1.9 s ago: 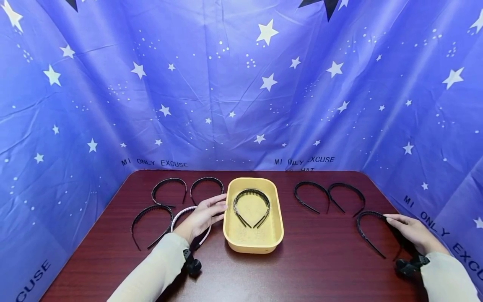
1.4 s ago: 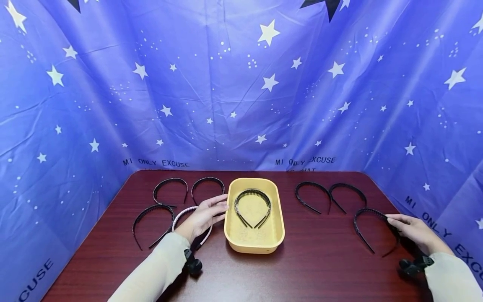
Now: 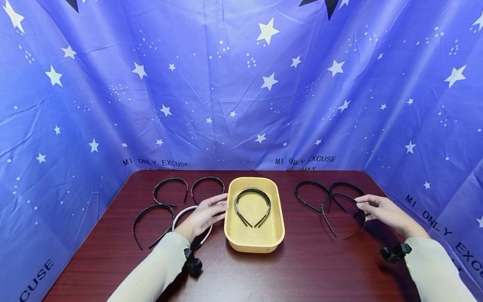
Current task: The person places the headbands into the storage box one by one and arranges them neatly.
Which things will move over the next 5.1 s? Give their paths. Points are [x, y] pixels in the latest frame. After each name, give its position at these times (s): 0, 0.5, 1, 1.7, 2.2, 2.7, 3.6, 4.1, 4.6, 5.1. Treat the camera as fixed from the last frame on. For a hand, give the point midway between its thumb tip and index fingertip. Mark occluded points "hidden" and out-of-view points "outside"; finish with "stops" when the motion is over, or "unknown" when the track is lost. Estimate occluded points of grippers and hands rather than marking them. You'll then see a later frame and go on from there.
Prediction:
black toothed headband: [343, 214] [327, 209] [313, 205] [295, 203] [283, 201] [268, 200] [257, 202] [254, 202] stops
right hand: [361, 204] [343, 197] [328, 194] [309, 190] [296, 188] [281, 186] [271, 186] [267, 185] stops

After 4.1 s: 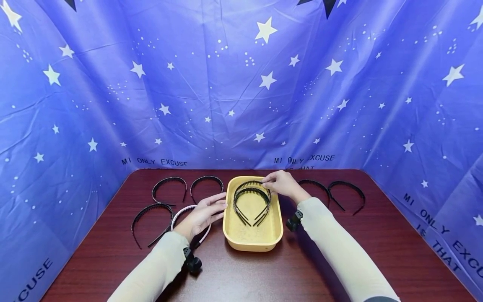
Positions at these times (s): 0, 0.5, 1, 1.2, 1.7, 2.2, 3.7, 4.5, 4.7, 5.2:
right hand: [266, 184] [265, 186] [265, 186] [265, 186] [265, 187] [268, 184] [312, 176] [324, 180] [324, 181] [323, 186]

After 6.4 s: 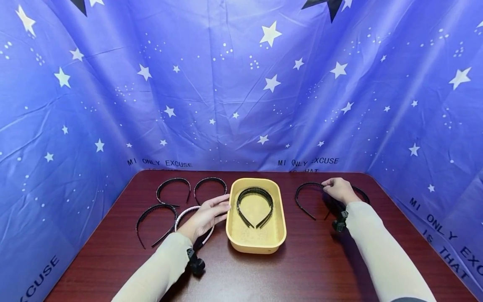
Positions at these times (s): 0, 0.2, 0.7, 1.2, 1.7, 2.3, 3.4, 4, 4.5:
black toothed headband: [313, 200] [313, 200] [314, 200] [313, 198] [310, 195] [299, 193] [275, 193] [264, 195] [259, 197]
right hand: [328, 188] [328, 187] [329, 186] [329, 183] [326, 180] [315, 179] [292, 180] [282, 181] [275, 184]

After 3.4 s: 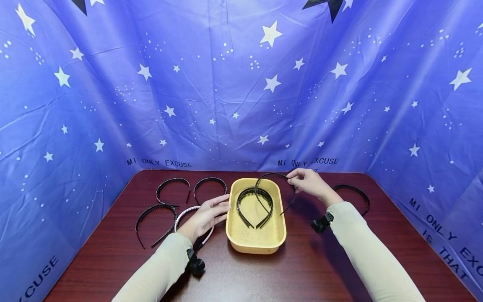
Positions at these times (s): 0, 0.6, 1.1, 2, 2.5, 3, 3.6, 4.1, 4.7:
black toothed headband: [275, 193] [264, 195] [259, 197] [257, 202] stops
right hand: [292, 181] [282, 182] [275, 185] [271, 187] [269, 188] [269, 189] [269, 188] [271, 187] [288, 182]

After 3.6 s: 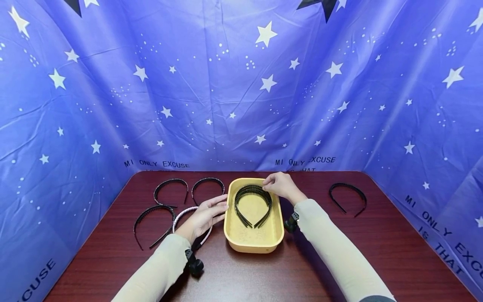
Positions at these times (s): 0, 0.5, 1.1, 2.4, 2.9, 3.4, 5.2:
right hand: [267, 188] [268, 186] [285, 181] [340, 175] [360, 184] [370, 194] unknown

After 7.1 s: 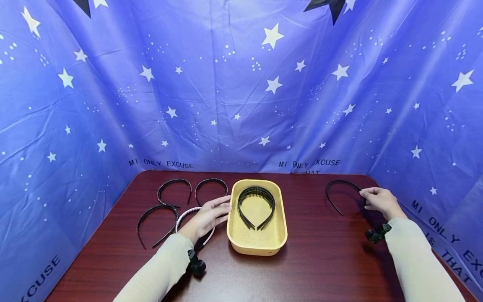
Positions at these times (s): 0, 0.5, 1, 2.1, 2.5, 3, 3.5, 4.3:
black toothed headband: [346, 197] [336, 194] [326, 192] [297, 189] [285, 191] [273, 194] [263, 199] [258, 201]
right hand: [367, 193] [356, 188] [344, 183] [316, 179] [304, 182] [291, 185] [282, 187] [276, 191]

